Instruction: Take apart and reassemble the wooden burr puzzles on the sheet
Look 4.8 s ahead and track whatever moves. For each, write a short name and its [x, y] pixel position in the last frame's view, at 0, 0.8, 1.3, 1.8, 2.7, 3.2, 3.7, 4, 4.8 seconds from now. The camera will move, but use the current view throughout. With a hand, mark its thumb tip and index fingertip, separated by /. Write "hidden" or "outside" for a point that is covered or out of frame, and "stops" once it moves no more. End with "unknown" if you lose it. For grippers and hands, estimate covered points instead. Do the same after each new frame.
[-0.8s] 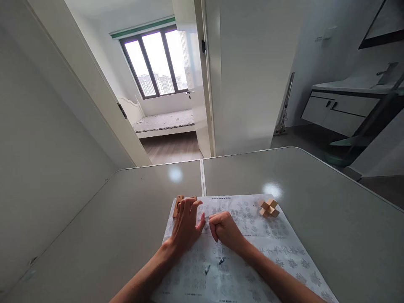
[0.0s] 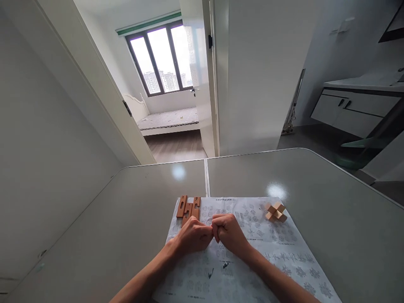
left hand: [204, 235]/[199, 240] [210, 219]/[190, 222] [206, 235]/[191, 225] [200, 248]/[192, 229] [202, 240]/[193, 227] [207, 241]/[195, 224] stops
right hand: [221, 234]/[218, 244] [216, 232]/[218, 244] [220, 229]/[223, 236] [222, 226]/[231, 225] [223, 225]/[233, 224] [222, 223]/[231, 224] [235, 209]/[239, 209] [266, 215]/[257, 210] [270, 214]/[263, 207]

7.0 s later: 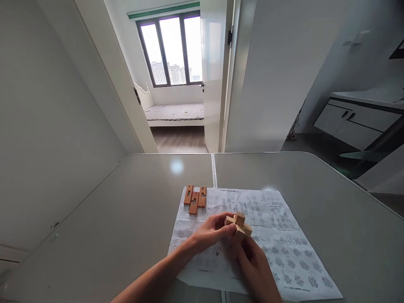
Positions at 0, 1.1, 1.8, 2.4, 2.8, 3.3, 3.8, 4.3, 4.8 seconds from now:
light wooden burr piece with marked end: [239, 226] [227, 214] [228, 215] [237, 224] [232, 223] [233, 228] [239, 227] [243, 230] [242, 228]
left hand: [237, 226]/[245, 221] [237, 229]/[231, 202] [240, 232]/[232, 204] [238, 234]/[240, 210] [239, 238]/[244, 220] [235, 247]/[247, 228] [247, 254]/[246, 223] [255, 263]/[245, 220] [257, 262]/[247, 221]
right hand: [231, 238]/[226, 234] [236, 234]/[233, 228] [244, 231]/[241, 226] [239, 232]/[235, 234] [236, 236]/[230, 231] [233, 244]/[228, 257] [235, 243]/[233, 246] [243, 247]/[241, 240] [244, 244]/[242, 240]

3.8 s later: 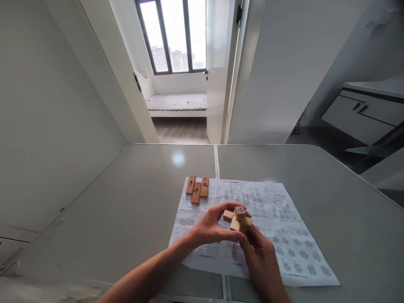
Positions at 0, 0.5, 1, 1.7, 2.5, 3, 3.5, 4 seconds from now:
light wooden burr piece with marked end: [241, 216] [244, 219] [244, 218] [253, 231] [257, 237] stops
light wooden notched burr piece: [236, 224] [240, 228] [240, 228] [246, 234] [249, 241] [248, 238] stops
light wooden burr bar with small notch: [229, 216] [231, 219] [231, 218] [238, 226] [242, 233] stops
left hand: [248, 242]/[248, 213] [256, 251]/[247, 210] [258, 249]/[249, 211] [262, 260]/[257, 218] [263, 269]/[261, 226] [263, 265]/[259, 224] [260, 260]/[256, 221] [261, 261]/[258, 223]
right hand: [236, 231]/[233, 234] [244, 235]/[242, 229] [245, 233]/[243, 228] [255, 243]/[253, 226] [263, 245]/[253, 234] [259, 244]/[252, 232] stops

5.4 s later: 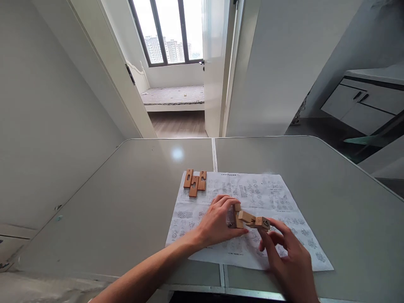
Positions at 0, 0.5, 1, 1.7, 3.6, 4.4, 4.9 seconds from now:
light wooden burr piece with marked end: [263, 224] [261, 223] [260, 223] [257, 222] hidden [247, 239] [254, 224]
light wooden notched burr piece: [238, 215] [232, 210] stops
light wooden burr bar with small notch: [247, 219] [247, 218] [246, 218] [244, 221] [259, 231] [251, 220] [228, 202]
left hand: [249, 236]/[244, 206] [240, 224]/[233, 201] [251, 234]/[240, 199] [252, 229]/[246, 223] [256, 244]/[249, 233] [241, 218]/[243, 217] [231, 206]/[222, 210]

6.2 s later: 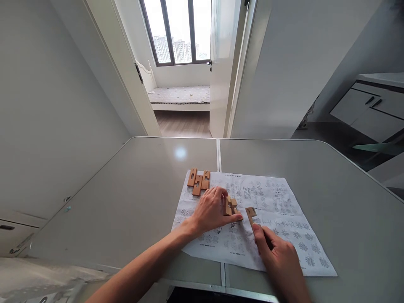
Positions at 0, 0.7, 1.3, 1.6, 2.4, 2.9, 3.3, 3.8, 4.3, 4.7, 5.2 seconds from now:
light wooden burr piece with marked end: [252, 217] [246, 210] [244, 209] [244, 207] [244, 207] [244, 207] [235, 190] [227, 186] stops
light wooden notched burr piece: [235, 206] [235, 206] [235, 206] [235, 206] [235, 206] [240, 207] [230, 200] [221, 194] [215, 190] stops
light wooden burr bar with small notch: [228, 206] [229, 208] [230, 211] [230, 211] hidden hidden hidden hidden [210, 195] stops
left hand: [242, 219]/[227, 198] [245, 229]/[234, 201] [245, 227]/[240, 201] [246, 226]/[240, 202] [243, 222]/[247, 220] [246, 229]/[259, 227] [238, 215]/[247, 207] [226, 199]/[232, 189] [232, 211]/[241, 212] [238, 225]/[243, 227] [237, 225]/[244, 227]
right hand: [253, 228]/[258, 249] [246, 218]/[253, 234] [245, 219]/[253, 228] [247, 218]/[249, 212] [255, 222]/[252, 213] [259, 220]/[261, 209] [258, 220]/[258, 211] [257, 222]/[256, 213] [256, 222]/[254, 215] [255, 223]/[252, 217] [255, 224]/[251, 219]

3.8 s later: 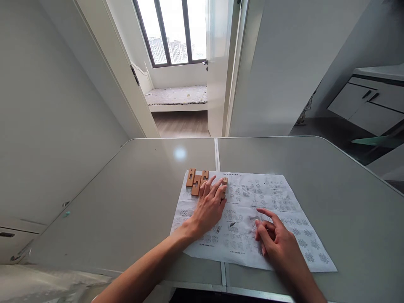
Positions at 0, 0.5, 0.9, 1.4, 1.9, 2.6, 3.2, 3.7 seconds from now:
left hand: [224, 199]/[230, 188] [231, 210]/[240, 211] [237, 225]/[242, 226] [236, 225]/[243, 226] [237, 225]/[243, 227] [236, 224]/[242, 227] [236, 225]/[243, 227] [233, 219]/[241, 222]
right hand: [256, 221]/[254, 211] [255, 221]/[253, 214] [254, 222]/[251, 216] stops

